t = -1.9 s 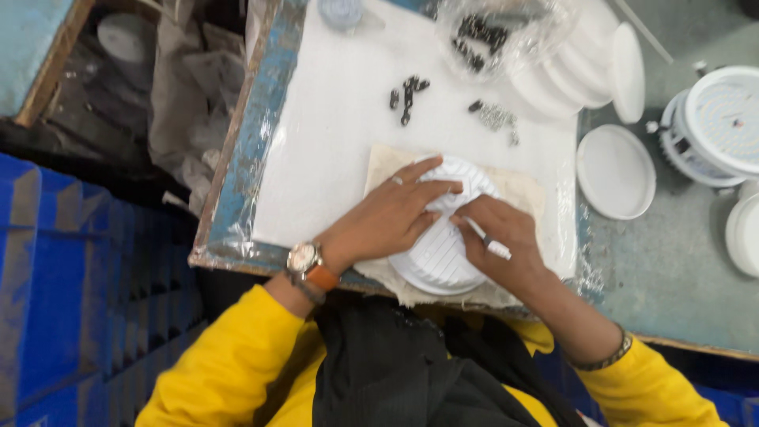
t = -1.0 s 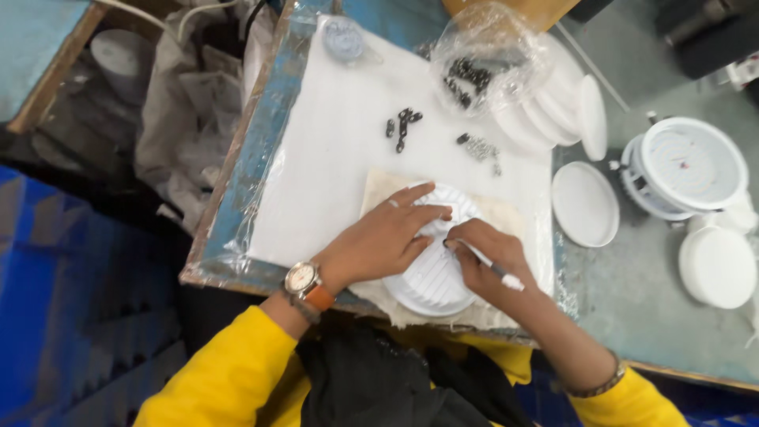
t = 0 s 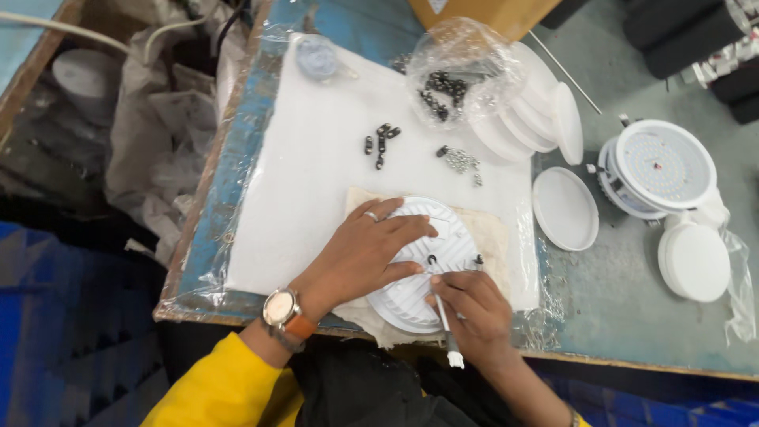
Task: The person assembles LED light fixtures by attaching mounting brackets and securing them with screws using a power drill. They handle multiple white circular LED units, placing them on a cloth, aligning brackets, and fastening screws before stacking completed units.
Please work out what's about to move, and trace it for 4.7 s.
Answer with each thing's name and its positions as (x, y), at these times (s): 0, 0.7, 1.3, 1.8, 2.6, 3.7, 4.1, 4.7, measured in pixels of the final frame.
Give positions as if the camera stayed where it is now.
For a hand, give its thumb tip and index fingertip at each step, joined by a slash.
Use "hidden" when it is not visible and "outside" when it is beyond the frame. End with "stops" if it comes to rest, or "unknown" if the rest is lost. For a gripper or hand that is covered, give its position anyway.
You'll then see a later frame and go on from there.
small black plastic bracket: (393, 132) (393, 132) (431, 236) (406, 254) (422, 274) (424, 279) (426, 277) (428, 273)
green electric screwdriver: (639, 59) (639, 59) (639, 59) hidden hidden hidden hidden outside
left hand: (419, 271)/(430, 234) (442, 322)/(417, 287) (424, 330)/(415, 299) (425, 332)/(413, 293) (427, 337)/(415, 297) (416, 288)/(413, 284) (414, 283)/(411, 280) (418, 279)/(414, 275)
right hand: (433, 294)/(438, 282) (415, 133)/(407, 124) (440, 243)/(440, 235) (415, 265)/(417, 250) (437, 288)/(429, 277) (434, 287)/(436, 265) (696, 14)/outside outside

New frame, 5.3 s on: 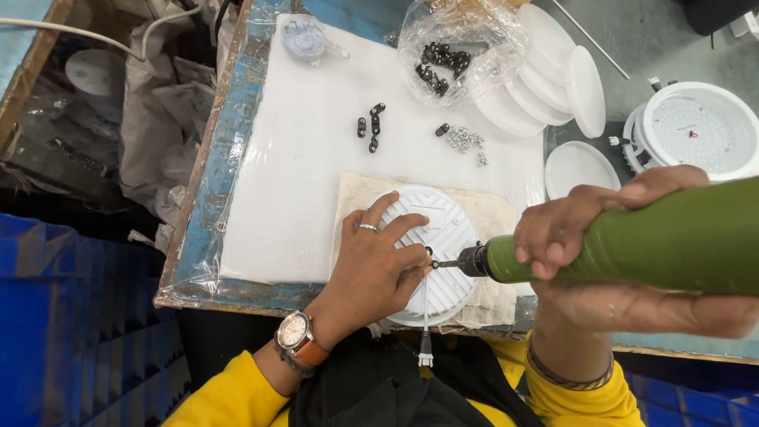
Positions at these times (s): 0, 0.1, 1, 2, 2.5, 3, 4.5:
green electric screwdriver: (623, 243) (618, 242) (620, 248) (606, 257) (592, 258) (585, 270) (615, 252)
left hand: (421, 271)/(418, 266) (421, 271)/(417, 266) (425, 272)/(419, 266) (436, 292)/(420, 265) (438, 292)/(423, 262) (438, 297)/(422, 265) (442, 289)/(424, 243)
right hand: outside/(624, 219) outside/(617, 218) outside/(632, 224) outside/(618, 233) outside/(607, 230) (757, 365)/(581, 240) outside/(607, 219)

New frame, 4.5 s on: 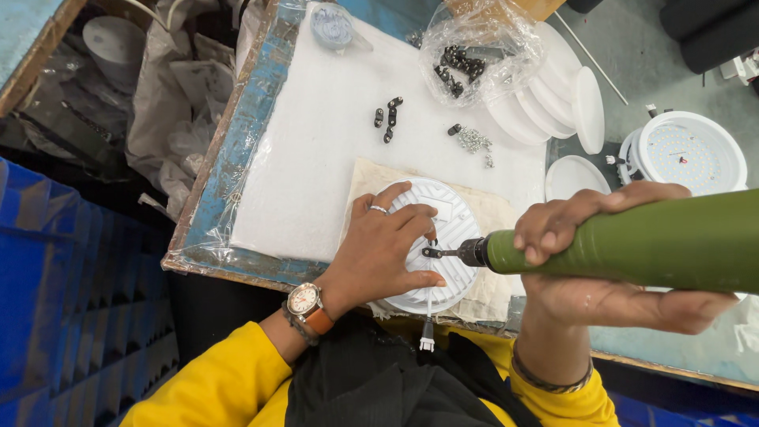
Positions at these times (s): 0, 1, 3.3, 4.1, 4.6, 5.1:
round white LED light fixture: (426, 247) (423, 247) (685, 155) (365, 209) (359, 202) (459, 222)
green electric screwdriver: (617, 243) (611, 229) hidden outside stops
round white diffuser cover: (578, 187) (578, 187) (578, 187) (583, 215) (604, 425) (437, 258)
left hand: (439, 284)/(426, 238) (428, 292)/(422, 234) (99, 120)/(66, 52) (313, 189)/(327, 184) (364, 125)/(370, 134) (447, 207)/(426, 208)
right hand: (752, 326)/(605, 221) (729, 312)/(606, 213) (728, 201)/(748, 200) (588, 260)/(597, 253) outside (485, 285)/(502, 271)

